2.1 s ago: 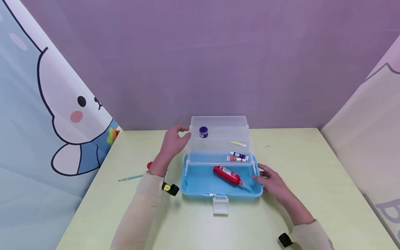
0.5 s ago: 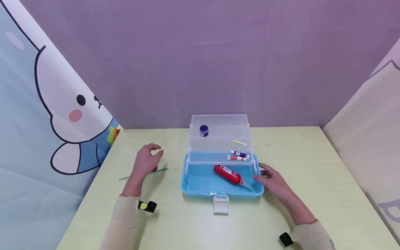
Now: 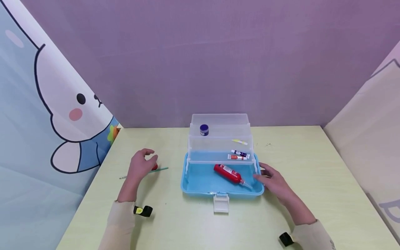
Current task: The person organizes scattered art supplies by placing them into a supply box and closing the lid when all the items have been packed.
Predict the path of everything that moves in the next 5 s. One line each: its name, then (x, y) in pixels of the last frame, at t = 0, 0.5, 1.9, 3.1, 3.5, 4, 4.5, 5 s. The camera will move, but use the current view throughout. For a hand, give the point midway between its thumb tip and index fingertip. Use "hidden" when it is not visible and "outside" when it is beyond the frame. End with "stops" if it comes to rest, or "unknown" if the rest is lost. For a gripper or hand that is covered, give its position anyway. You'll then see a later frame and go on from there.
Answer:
small red paint jar: (154, 167) (154, 167) (152, 164) (152, 162) (156, 159) (160, 154) (161, 148) (163, 142)
left hand: (154, 154) (150, 159) (151, 164) (152, 162) (156, 159) (160, 154) (161, 148) (163, 142)

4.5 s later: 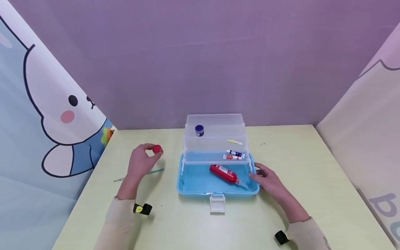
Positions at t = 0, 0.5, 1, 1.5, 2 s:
small red paint jar: (157, 149) (159, 143) (164, 138) (168, 134) (176, 130)
left hand: (157, 150) (158, 143) (163, 139) (168, 135) (175, 131)

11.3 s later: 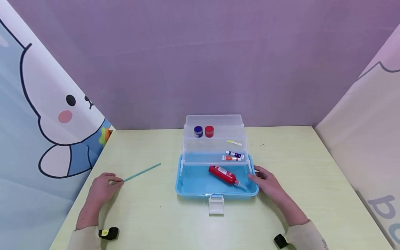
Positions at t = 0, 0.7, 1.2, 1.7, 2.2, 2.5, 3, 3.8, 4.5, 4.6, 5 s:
teal paintbrush: (136, 175) (132, 169) (132, 163) (134, 154) (137, 145) (141, 139) (150, 131) (165, 124) (176, 121) (179, 120) (191, 118)
left hand: (121, 183) (116, 181) (115, 172) (117, 163) (120, 153) (125, 147) (132, 138) (149, 129) (161, 124) (164, 124) (173, 121)

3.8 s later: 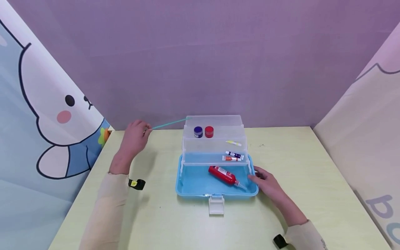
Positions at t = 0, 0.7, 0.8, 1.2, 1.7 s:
teal paintbrush: (165, 125) (177, 121) (180, 121) (191, 118) (199, 116)
left hand: (149, 130) (161, 125) (164, 124) (173, 122) (180, 119)

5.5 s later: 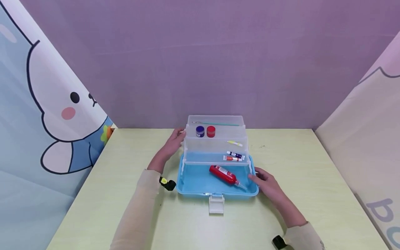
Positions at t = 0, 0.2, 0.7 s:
right hand: (250, 171) (250, 170) (254, 151)

